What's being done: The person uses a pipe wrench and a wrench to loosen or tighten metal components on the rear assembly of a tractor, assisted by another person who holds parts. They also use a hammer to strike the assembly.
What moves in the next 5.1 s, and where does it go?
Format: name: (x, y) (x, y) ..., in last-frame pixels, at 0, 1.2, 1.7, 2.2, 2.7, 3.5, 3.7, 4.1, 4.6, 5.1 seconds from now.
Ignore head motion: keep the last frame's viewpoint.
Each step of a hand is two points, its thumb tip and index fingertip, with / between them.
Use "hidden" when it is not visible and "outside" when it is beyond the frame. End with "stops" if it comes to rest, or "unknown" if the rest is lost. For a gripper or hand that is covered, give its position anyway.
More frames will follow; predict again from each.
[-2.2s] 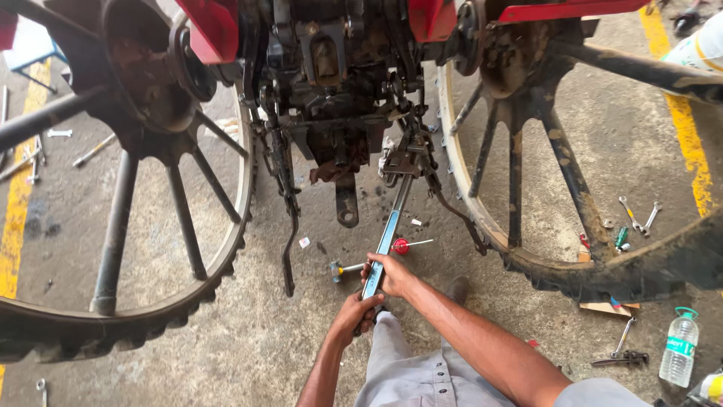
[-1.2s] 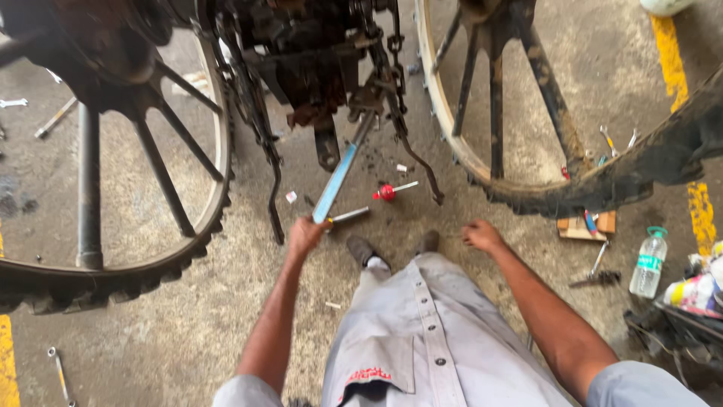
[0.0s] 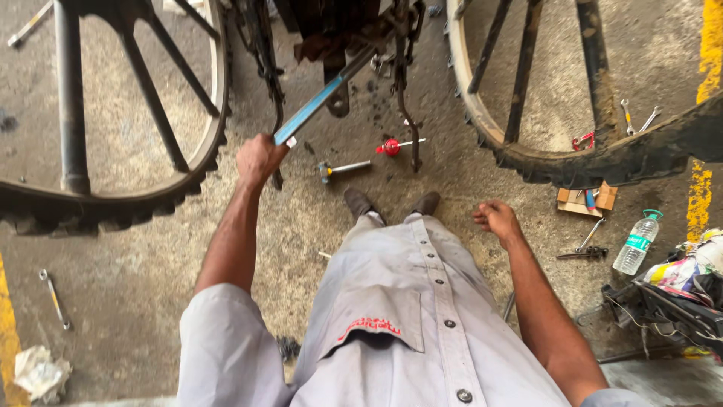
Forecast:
large blue-handled pipe wrench: (328, 92) (374, 185) (441, 225) (511, 175) (537, 93) (547, 5) (544, 1) outside (536, 5) (536, 25)
left hand: (285, 143)/(274, 149) (374, 212)/(358, 216) (446, 258)/(437, 269) (544, 208)/(529, 223) (495, 180)/(499, 187) (474, 38)/(475, 44) (495, 5)/(495, 12) outside (494, 2)/(484, 1) (498, 6)/(491, 3)
right hand: (482, 202)/(478, 205) (459, 187)/(452, 190) (432, 211)/(426, 234) (484, 137)/(491, 146) (515, 78)/(517, 88) (533, 17)/(534, 18) (534, 14)/(532, 15) (526, 3)/outside (525, 12)/(528, 1) (581, 29)/(598, 32)

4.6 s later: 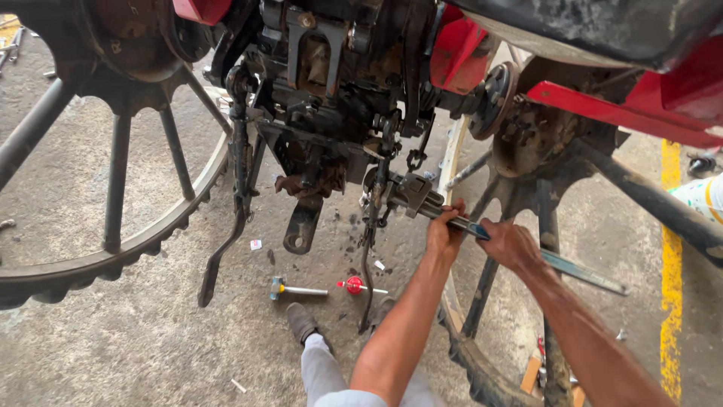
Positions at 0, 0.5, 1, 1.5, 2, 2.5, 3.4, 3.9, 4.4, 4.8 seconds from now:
large blue-handled pipe wrench: (493, 235) (487, 256) (472, 257) (474, 256) (447, 290) (424, 303) (279, 281) (270, 205) (265, 194) (258, 212)
left hand: (456, 212)/(448, 207) (457, 221)/(452, 214) (514, 301)/(525, 311) (505, 262)/(507, 279) (490, 309)/(480, 325) (434, 304)/(443, 324) (277, 324)/(266, 332) (220, 214)/(225, 205) (211, 203)/(211, 189) (246, 227)/(236, 225)
right hand: (478, 241)/(483, 231) (524, 291)/(547, 291) (521, 303)/(544, 317) (534, 294)/(545, 325) (492, 360)/(516, 387) (464, 392)/(456, 403) (236, 347)/(223, 367) (173, 204)/(158, 205) (167, 185)/(161, 182) (158, 212)/(161, 211)

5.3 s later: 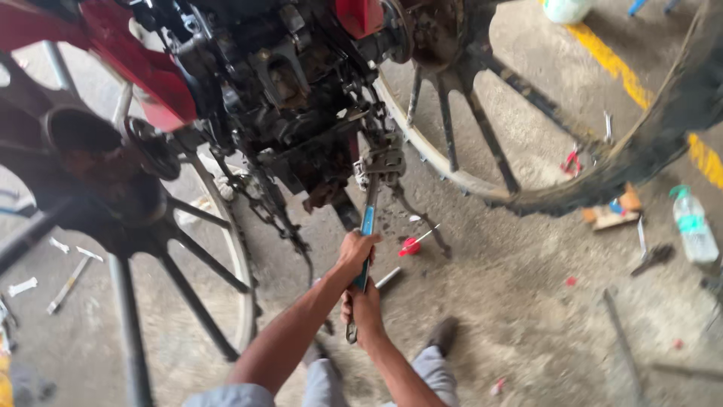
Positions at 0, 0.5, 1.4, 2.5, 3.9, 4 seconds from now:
large blue-handled pipe wrench: (368, 228) (418, 219) (418, 214) (411, 207) (451, 96) (448, 95)
left hand: (378, 238)/(369, 247) (424, 212)/(423, 221) (410, 192)/(411, 207) (412, 177)/(410, 185) (423, 104)/(417, 107) (422, 103)/(416, 106)
right hand: (348, 285)/(351, 284) (438, 268)/(441, 266) (422, 226)/(425, 234) (413, 237)/(413, 239) (473, 88)/(463, 84) (473, 87)/(462, 84)

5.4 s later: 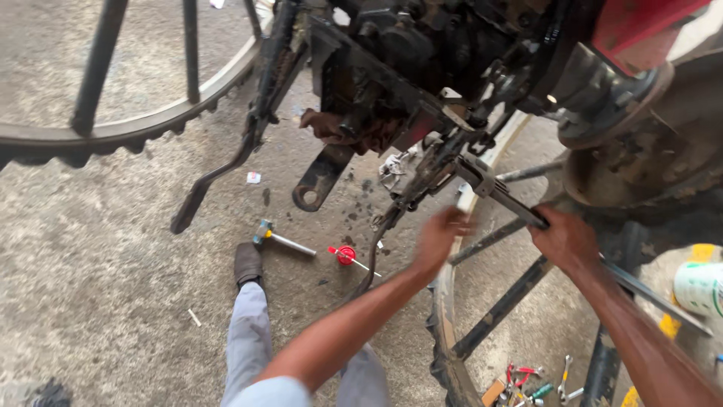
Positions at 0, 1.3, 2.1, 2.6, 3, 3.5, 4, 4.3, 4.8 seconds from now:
large blue-handled pipe wrench: (571, 243) (584, 250) (516, 286) (586, 252) (590, 227) (610, 217) (575, 275) (543, 298) (459, 310)
left hand: (464, 220)/(472, 213) (437, 219)/(422, 204) (522, 236)/(538, 239) (555, 204)/(557, 196) (552, 192)/(553, 176) (510, 180)/(505, 180) (489, 187)/(481, 186) (503, 200)/(495, 203) (483, 228)/(471, 241)
right hand: (531, 223)/(534, 207) (544, 231)/(544, 218) (503, 279)/(518, 259) (550, 241)/(557, 214) (552, 217)/(561, 196) (555, 214)/(560, 191) (531, 247)/(541, 243) (515, 274)/(529, 268) (449, 298)/(480, 271)

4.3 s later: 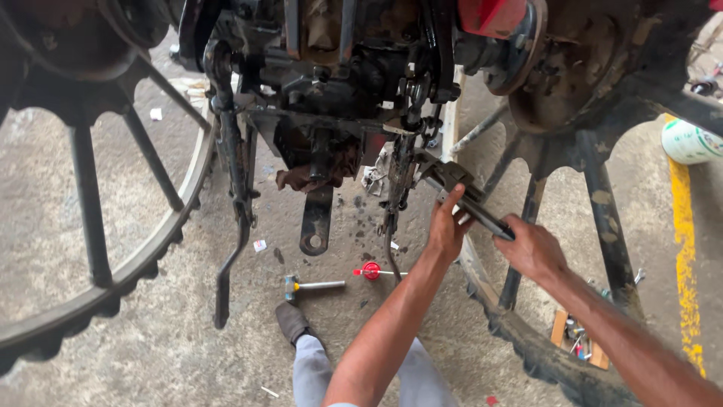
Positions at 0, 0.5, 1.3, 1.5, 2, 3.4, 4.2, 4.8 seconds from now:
large blue-handled pipe wrench: (525, 246) (466, 289) (344, 272) (301, 258) (274, 225) (269, 171) (255, 209) (274, 288)
left hand: (458, 188)/(457, 187) (455, 216)/(450, 230) (380, 209)/(399, 215) (365, 202)/(354, 216) (223, 230)/(226, 215) (97, 165)/(110, 155) (104, 227)/(128, 222) (230, 331)/(229, 324)
right hand: (495, 238)/(505, 227) (453, 284)/(466, 252) (305, 310)/(311, 303) (262, 278)/(267, 278) (231, 242)/(232, 234) (175, 179)/(196, 181) (255, 192)/(256, 195) (297, 267)/(282, 277)

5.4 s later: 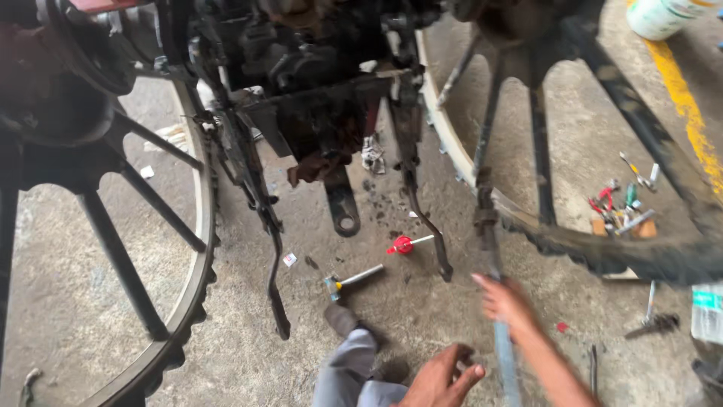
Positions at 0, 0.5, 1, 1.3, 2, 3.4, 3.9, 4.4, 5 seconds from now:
large blue-handled pipe wrench: (498, 305) (516, 195) (509, 153) (507, 142) (501, 113) (505, 111) (510, 145) (517, 166) (522, 85)
left hand: (476, 374)/(466, 357) (391, 197)/(397, 198) (385, 141)/(385, 139) (386, 125)/(387, 132) (394, 114)/(388, 121) (389, 127)/(396, 128) (437, 172)/(442, 169) (408, 254)/(409, 244) (402, 235)/(390, 222)
right hand: (481, 282)/(490, 291) (486, 193)/(502, 203) (483, 162)/(498, 164) (481, 150)/(491, 153) (480, 120)/(482, 114) (484, 122)/(481, 117) (482, 152)/(491, 157) (491, 162)/(499, 169) (496, 105)/(501, 87)

